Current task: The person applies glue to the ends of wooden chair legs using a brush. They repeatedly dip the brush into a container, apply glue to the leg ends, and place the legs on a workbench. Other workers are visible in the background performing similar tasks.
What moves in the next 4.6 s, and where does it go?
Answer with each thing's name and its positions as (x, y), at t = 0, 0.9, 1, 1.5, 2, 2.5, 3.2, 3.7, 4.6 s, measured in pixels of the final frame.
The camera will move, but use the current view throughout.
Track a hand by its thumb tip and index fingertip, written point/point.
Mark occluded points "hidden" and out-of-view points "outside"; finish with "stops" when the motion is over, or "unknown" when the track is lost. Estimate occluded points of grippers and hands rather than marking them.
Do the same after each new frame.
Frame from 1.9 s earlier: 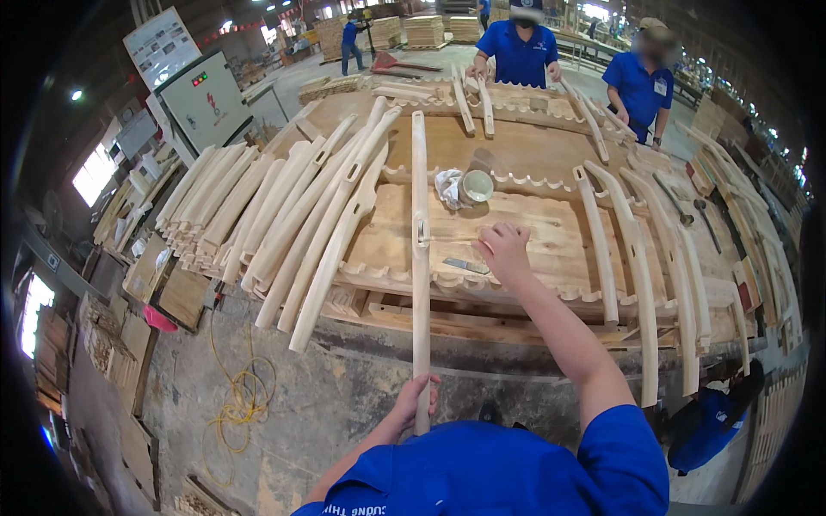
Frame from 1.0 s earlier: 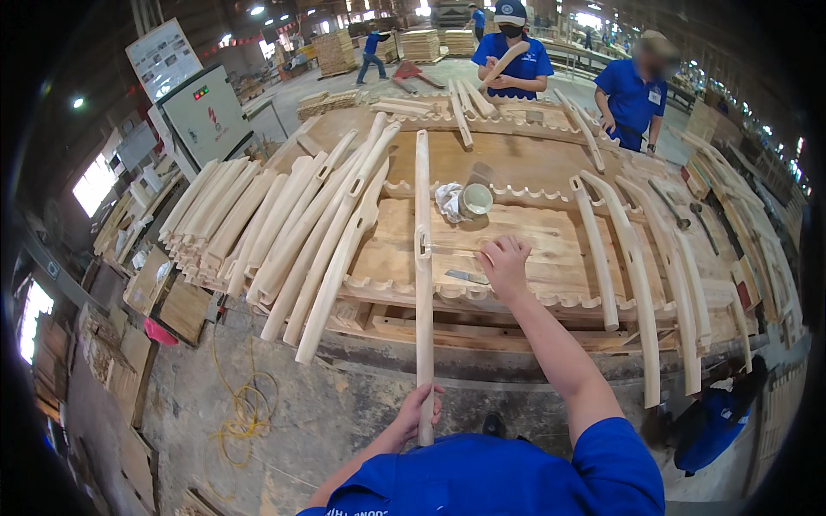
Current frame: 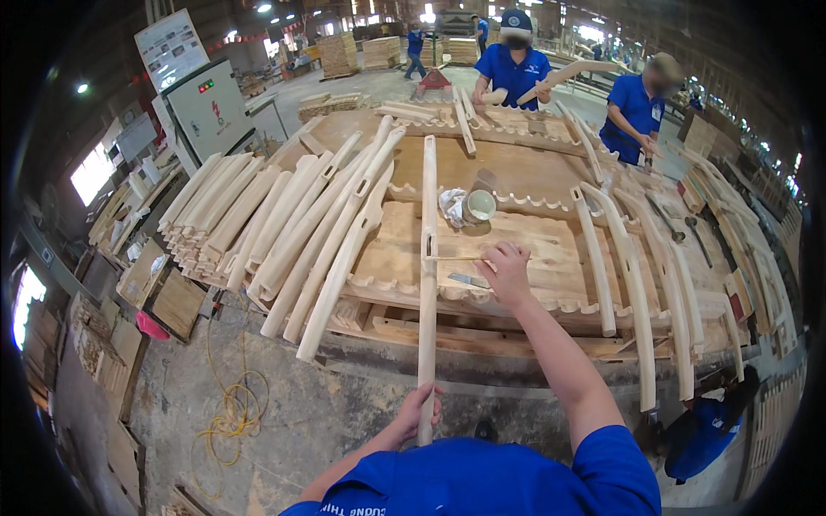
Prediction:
thin wooden glue brush: (472, 258) (434, 227) (433, 234) (431, 228) (466, 222) (469, 246) (468, 240) (464, 261) (462, 257)
right hand: (480, 261)/(487, 259) (441, 230)/(443, 230) (442, 237)/(445, 237) (437, 224)/(441, 224) (474, 228)/(476, 224) (480, 249)/(488, 251) (476, 247)/(484, 253) (474, 268)/(483, 267) (473, 266)/(482, 266)

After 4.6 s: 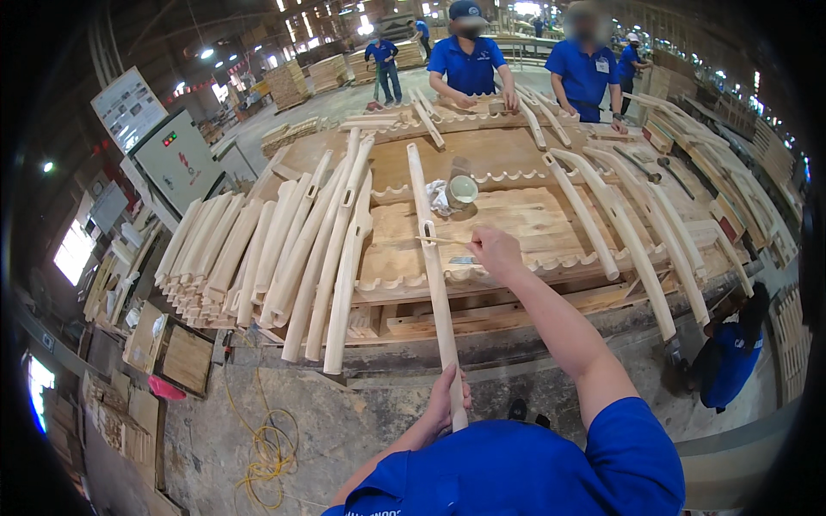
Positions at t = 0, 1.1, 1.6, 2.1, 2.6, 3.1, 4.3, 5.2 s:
thin wooden glue brush: (457, 241) (567, 261) (726, 301) (766, 322) (749, 311) (690, 276) (551, 263) (543, 225)
long curved wooden chair leg: (432, 258) (426, 258) (596, 215) (647, 231) (639, 213) stops
short slotted wooden chair leg: hidden hidden hidden hidden hidden hidden (264, 202) (383, 263)
left hand: (450, 365)/(462, 375) (460, 381)/(451, 379) (632, 326)/(621, 324) (688, 272)/(678, 278) (675, 311)/(671, 315) (495, 312)/(485, 302) (285, 281)/(271, 257) (368, 350)/(393, 349)
right hand: (470, 246)/(478, 244) (579, 283)/(577, 288) (725, 309)/(722, 312) (759, 340)/(756, 342) (743, 332)/(740, 334) (693, 299)/(689, 299) (565, 290)/(561, 293) (561, 247)/(557, 249)

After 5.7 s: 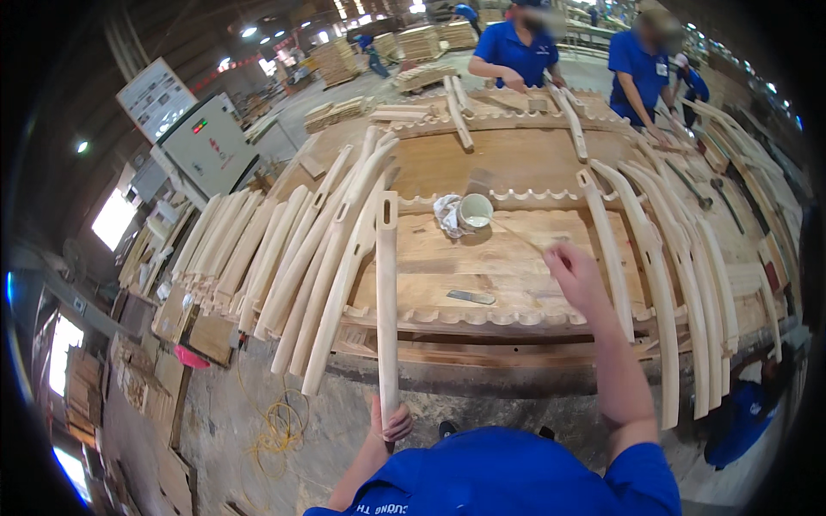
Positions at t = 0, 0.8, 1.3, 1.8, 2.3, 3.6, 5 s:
thin wooden glue brush: (527, 243) (494, 212) (491, 222) (500, 203) (496, 206) (504, 202) (516, 216)
short slotted wooden chair leg: (388, 303) (426, 313) (424, 315) (425, 314) (414, 308) (434, 312) (447, 317)
left hand: (372, 394)/(398, 399) (404, 372)/(431, 361) (404, 371)/(430, 360) (402, 367)/(429, 357) (390, 357)/(417, 355) (399, 350)/(425, 355) (415, 354)/(438, 361)
right hand: (550, 256)/(550, 258) (504, 199)/(504, 199) (511, 218)/(509, 221) (508, 191)/(507, 186) (505, 192)/(506, 185) (512, 185)/(512, 184) (533, 217)/(533, 211)

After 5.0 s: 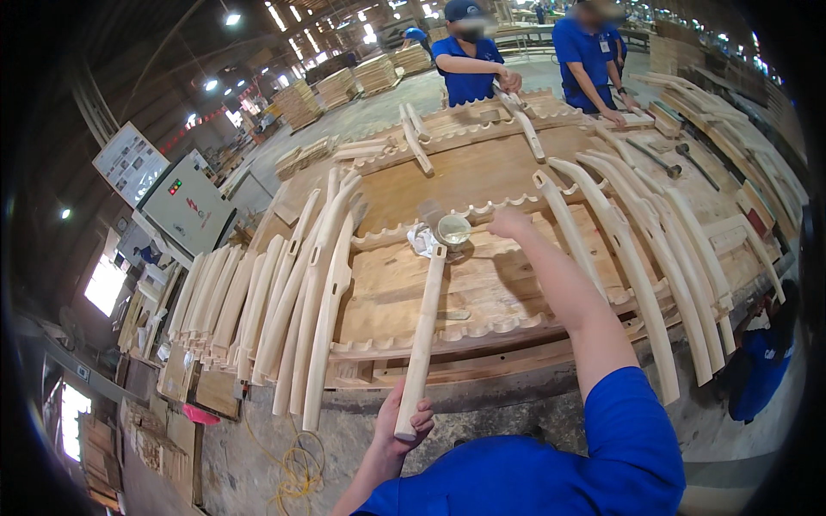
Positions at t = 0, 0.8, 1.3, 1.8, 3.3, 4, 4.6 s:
short slotted wooden chair leg: (423, 338) (426, 336) (426, 337) (417, 337) (435, 336) (429, 369) (434, 365)
left hand: (399, 378)/(422, 381) (401, 382)/(427, 377) (404, 383)/(425, 384) (397, 390)/(422, 384) (413, 391)/(448, 376) (430, 432)/(455, 425) (433, 422)/(460, 427)
right hand: (496, 226)/(496, 221) (487, 210)/(486, 211) (481, 211)/(481, 211) (485, 228)/(486, 223) (486, 231)/(487, 235) (481, 245)/(486, 244) (481, 241)/(482, 240)

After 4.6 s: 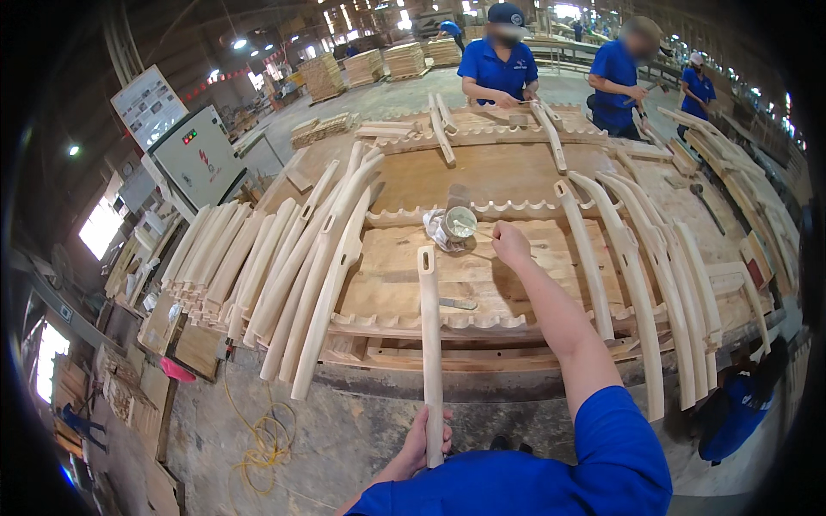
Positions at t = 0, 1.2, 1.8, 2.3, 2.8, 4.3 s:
thin wooden glue brush: (483, 233) (474, 243) (474, 246) (475, 245) (475, 245) (475, 270)
right hand: (496, 237)/(497, 237) (476, 245)/(486, 245) (478, 248)/(487, 250) (476, 249)/(485, 251) (480, 248)/(488, 251) (482, 269)/(491, 271)

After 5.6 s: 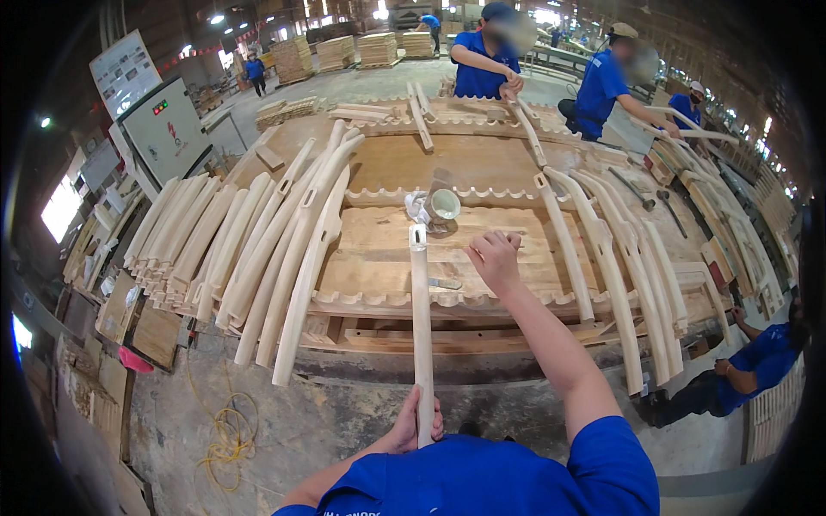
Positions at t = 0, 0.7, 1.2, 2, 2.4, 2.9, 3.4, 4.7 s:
thin wooden glue brush: (465, 249) (417, 222) (421, 215) (426, 197) (435, 187) (430, 189) (425, 197) (476, 230)
right hand: (470, 248)/(477, 250) (423, 228)/(430, 229) (424, 222)/(428, 222) (432, 203)/(435, 202) (432, 202)/(434, 202) (428, 207)/(430, 206) (433, 191)/(431, 189) (493, 246)/(494, 241)

